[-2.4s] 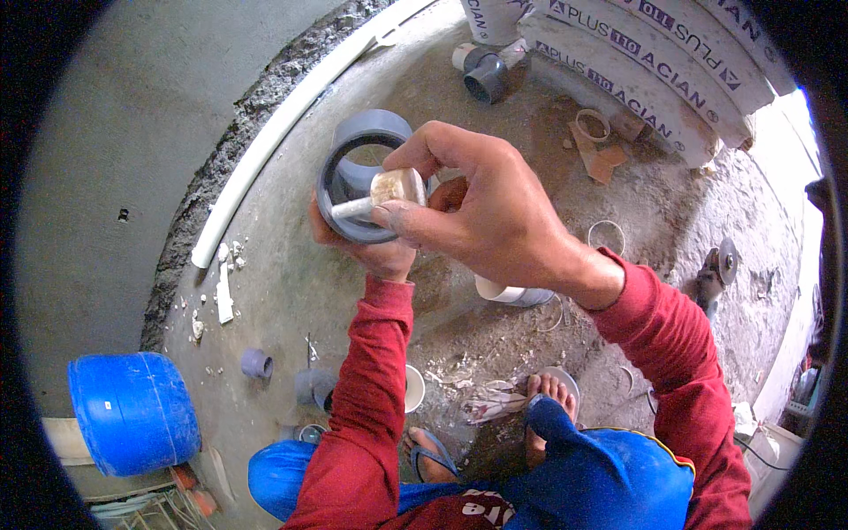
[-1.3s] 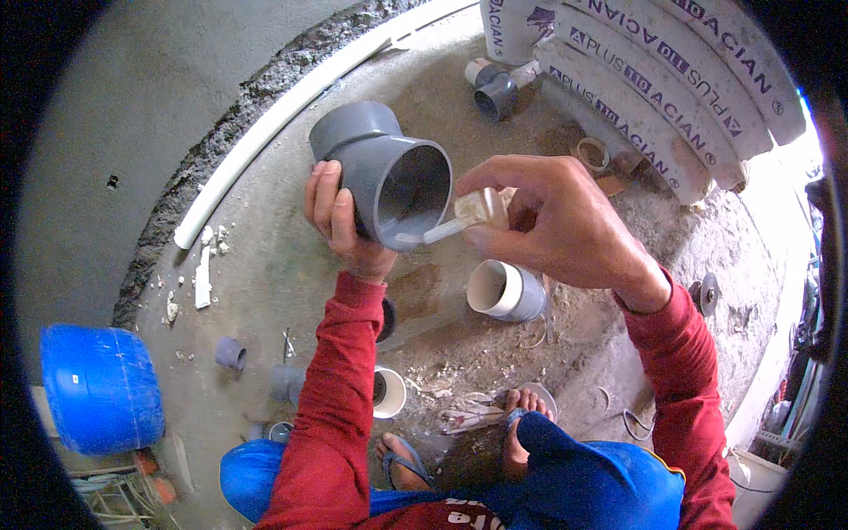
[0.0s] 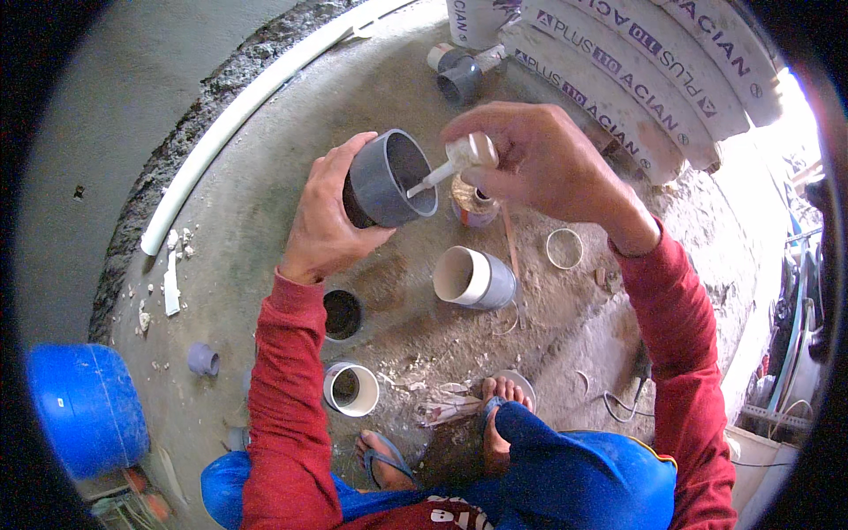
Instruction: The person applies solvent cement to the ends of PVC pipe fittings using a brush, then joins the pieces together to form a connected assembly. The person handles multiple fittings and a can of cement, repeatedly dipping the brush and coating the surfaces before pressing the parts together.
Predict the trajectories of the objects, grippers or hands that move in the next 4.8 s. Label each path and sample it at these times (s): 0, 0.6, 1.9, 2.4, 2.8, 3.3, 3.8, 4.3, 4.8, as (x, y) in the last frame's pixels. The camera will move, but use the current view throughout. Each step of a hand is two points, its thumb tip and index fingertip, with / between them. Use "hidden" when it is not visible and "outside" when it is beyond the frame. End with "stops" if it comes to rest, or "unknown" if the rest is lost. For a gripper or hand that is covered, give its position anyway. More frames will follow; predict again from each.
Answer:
gray PVC elbow fitting: (387, 180) (368, 213) (316, 242) (317, 235) (335, 230) (372, 215) (385, 214) (378, 226) (389, 220)
white cap with applicator brush: (458, 159) (506, 146) (508, 221) (520, 230) (491, 179) (530, 176) (472, 186) (457, 197) (510, 182)
orange-labeled solvent cement can: (474, 201) (474, 201) (493, 205) (504, 205) (484, 188) stops
left hand: (389, 214)/(372, 135) (340, 228)/(356, 164) (287, 222)/(314, 213) (286, 216)/(319, 204) (309, 214)/(340, 207) (352, 203)/(376, 194) (364, 197)/(391, 195) (351, 211)/(383, 202) (377, 245)/(380, 183)
right hand: (478, 182)/(453, 145) (512, 159)/(508, 124) (510, 234)/(507, 212) (518, 242)/(521, 219) (490, 184)/(489, 170) (533, 171)/(532, 170) (479, 187)/(479, 163) (464, 208)/(453, 174) (520, 189)/(518, 164)

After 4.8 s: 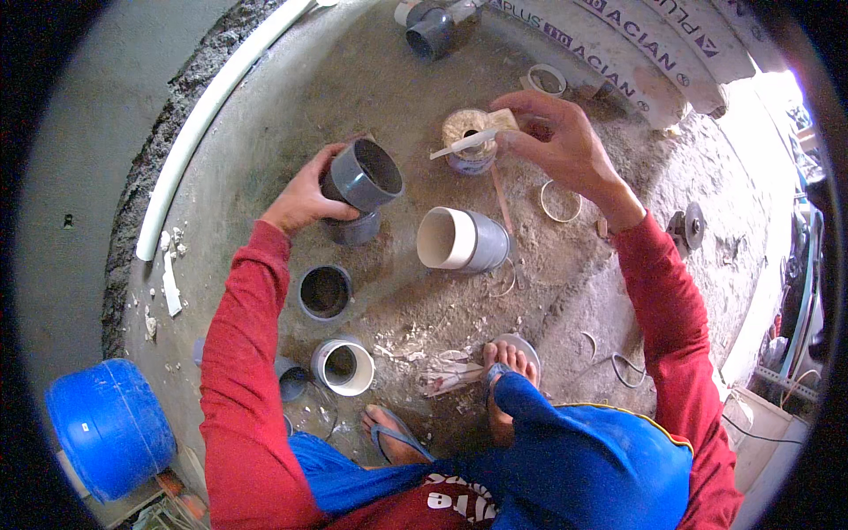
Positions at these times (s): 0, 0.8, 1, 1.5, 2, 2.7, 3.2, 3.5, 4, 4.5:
gray PVC elbow fitting: (359, 188) (365, 206) (366, 197) stops
white cap with applicator brush: (486, 131) (492, 138) (512, 120) (463, 128) (506, 160) (485, 134) (513, 118) (534, 125) (533, 153) (486, 159)
gray PVC elbow with white pipe stub: (462, 241) (462, 241) (462, 241) (462, 241) (458, 244) (448, 249) (446, 229) (460, 216) (467, 249) (451, 252)
left hand: (353, 216)/(351, 150) (371, 237)/(355, 181) (349, 220)/(335, 177) (508, 273)/(450, 256) (499, 271)/(443, 242) (487, 285)/(435, 238) (476, 275)/(428, 215) (478, 258)/(437, 200) (473, 286)/(461, 231) (447, 298)/(425, 232)
right hand: (498, 138)/(493, 111) (506, 143)/(503, 119) (517, 126)/(518, 102) (476, 147)/(460, 128) (506, 177)/(505, 154) (489, 149)/(476, 126) (515, 114)/(515, 105) (546, 120)/(537, 111) (552, 163)/(534, 129) (497, 171)/(482, 137)

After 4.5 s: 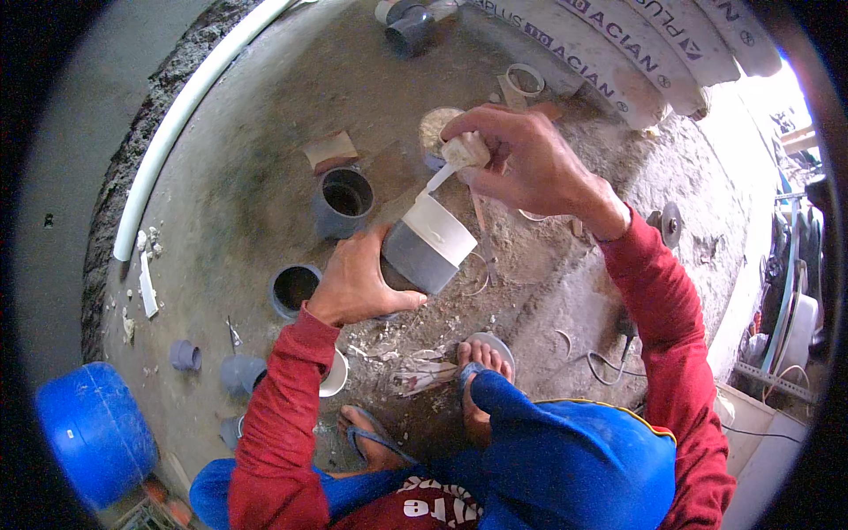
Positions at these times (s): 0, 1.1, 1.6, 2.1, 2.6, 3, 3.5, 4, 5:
white cap with applicator brush: (457, 158) (488, 202) (479, 204) (476, 208) (460, 196) (429, 159) (458, 159) (452, 114) (498, 199)
orange-labeled solvent cement can: (439, 136) (439, 136) (439, 136) (439, 136) (439, 136) (439, 136) (439, 136) (439, 136) (477, 169)
gray PVC elbow with white pipe stub: (421, 252) (371, 261) (372, 252) (369, 253) (383, 258) (391, 261) (392, 241) (388, 249) (274, 284)
left hand: (418, 298)/(397, 231) (328, 254)/(367, 240) (306, 242)/(396, 234) (307, 240)/(403, 240) (330, 253)/(387, 237) (368, 263)/(388, 242) (397, 292)/(362, 221) (371, 292)/(359, 212) (266, 328)/(244, 246)
right hand: (468, 169)/(454, 136) (501, 222)/(495, 179) (488, 221)/(491, 180) (483, 226)/(487, 192) (458, 220)/(466, 176) (435, 192)/(438, 145) (479, 169)/(455, 128) (464, 129)/(449, 92) (501, 216)/(494, 194)

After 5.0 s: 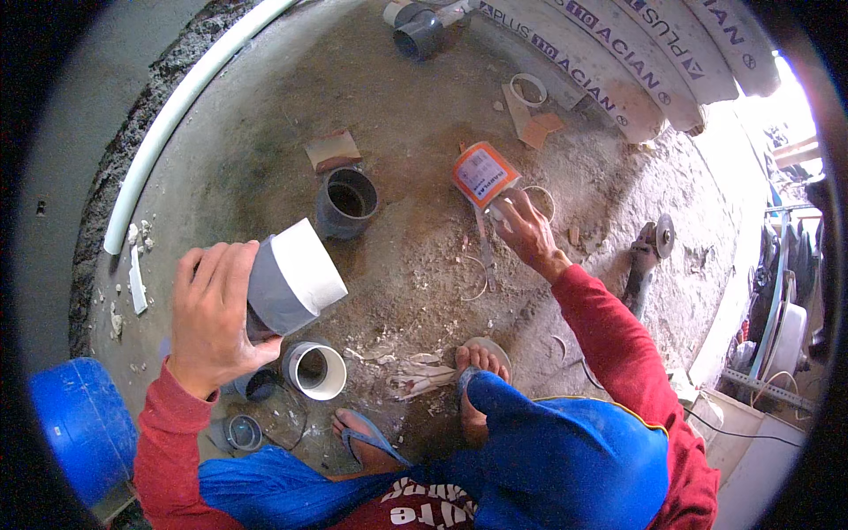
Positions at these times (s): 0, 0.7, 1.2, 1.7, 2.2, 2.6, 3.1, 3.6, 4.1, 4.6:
white cap with applicator brush: (498, 207) (463, 132) (512, 114) (489, 105) (486, 122) (501, 154) (496, 102) (496, 104) (484, 101) (495, 154)
orange-labeled solvent cement can: (484, 176) (463, 143) (494, 139) stops
gray PVC elbow with white pipe stub: (286, 284) (332, 234) (401, 182) (414, 164) (401, 162) (397, 164) (404, 170) (405, 175) (392, 170) (393, 166)
left hand: (269, 328)/(253, 243) (306, 278)/(303, 195) (375, 222)/(388, 148) (383, 204)/(403, 128) (366, 200)/(391, 129) (373, 204)/(382, 124) (379, 212)/(389, 132) (376, 216)/(394, 134) (363, 188)/(390, 136) (364, 212)/(381, 127)
right hand: (501, 223)/(496, 201) (464, 134)/(456, 114) (518, 106)/(512, 103) (500, 102)/(492, 88) (497, 139)/(494, 102) (514, 170)/(504, 131) (510, 116)/(500, 81) (515, 117)/(501, 85) (500, 117)/(485, 83) (511, 176)/(500, 132)

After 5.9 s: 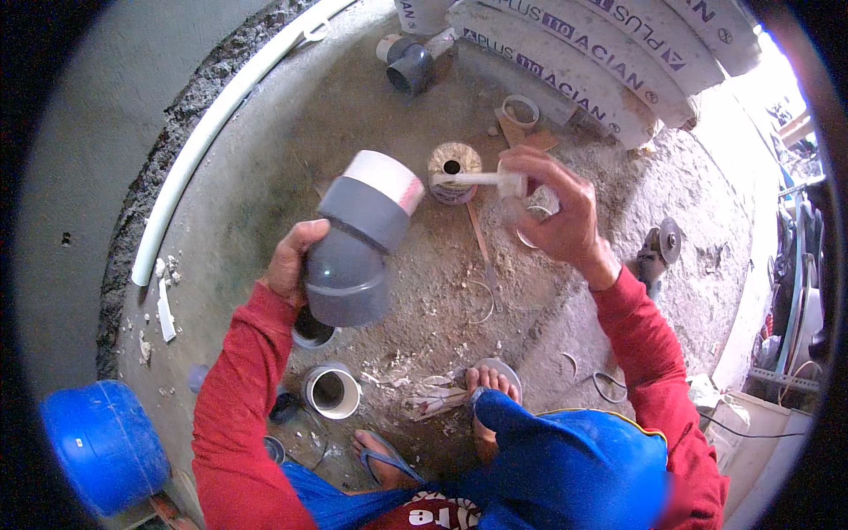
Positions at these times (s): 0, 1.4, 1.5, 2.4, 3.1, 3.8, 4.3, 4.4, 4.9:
white cap with applicator brush: (493, 182) (492, 197) (466, 209) (498, 232) (461, 201) (454, 202) (456, 201) (459, 202) (472, 200)
orange-labeled solvent cement can: (453, 174) (466, 185) (445, 203) (470, 212) (434, 184) (421, 186) stops
gray PVC elbow with white pipe stub: (360, 238) (309, 263) (307, 268) (304, 284) (306, 293) (309, 290) (329, 289) (343, 292) (425, 312)
left hand: (318, 219)/(351, 225) (264, 258)/(297, 242) (265, 264)/(296, 247) (259, 286)/(289, 260) (263, 297)/(296, 269) (266, 292)/(297, 267) (292, 293)/(318, 266) (311, 297)/(332, 270) (423, 327)/(417, 293)
right hand: (506, 197)/(502, 158) (497, 220)/(482, 200) (481, 223)/(458, 216) (504, 253)/(493, 230) (459, 217)/(458, 198) (454, 214)/(450, 192) (457, 213)/(458, 189) (458, 214)/(461, 190) (477, 202)/(482, 190)

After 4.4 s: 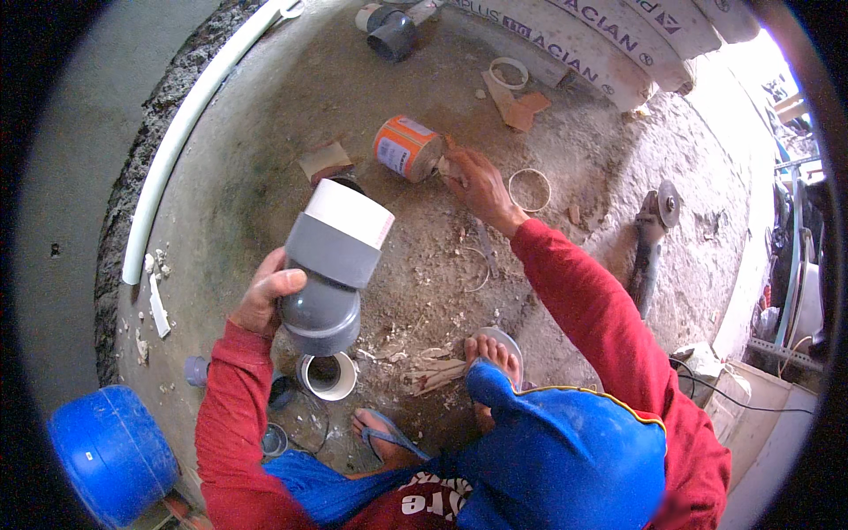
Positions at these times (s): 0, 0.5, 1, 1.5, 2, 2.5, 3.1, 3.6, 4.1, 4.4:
white cap with applicator brush: (448, 167) (461, 164) (478, 166) (466, 163) (435, 164) (473, 183) (435, 165) (452, 172) (457, 165) (426, 155)
gray PVC elbow with white pipe stub: (330, 266) (419, 282) (426, 251) (425, 249) (424, 254) (411, 267) (418, 258) (401, 256) (393, 267) (400, 272)
left hand: (296, 274)/(318, 245) (417, 298)/(409, 263) (427, 253)/(421, 238) (427, 255)/(419, 234) (427, 294)/(402, 235) (409, 293)/(401, 249) (414, 302)/(386, 232) (402, 301)/(363, 232) (383, 288)/(382, 249) (373, 280)/(392, 259)
right hand: (448, 179)/(449, 154) (467, 166)/(471, 154) (492, 163)/(486, 155) (480, 169)/(468, 142) (437, 157)/(427, 146) (488, 188)/(465, 161) (442, 162)/(430, 155) (467, 177)/(442, 162) (471, 171)/(448, 152) (443, 162)/(421, 142)

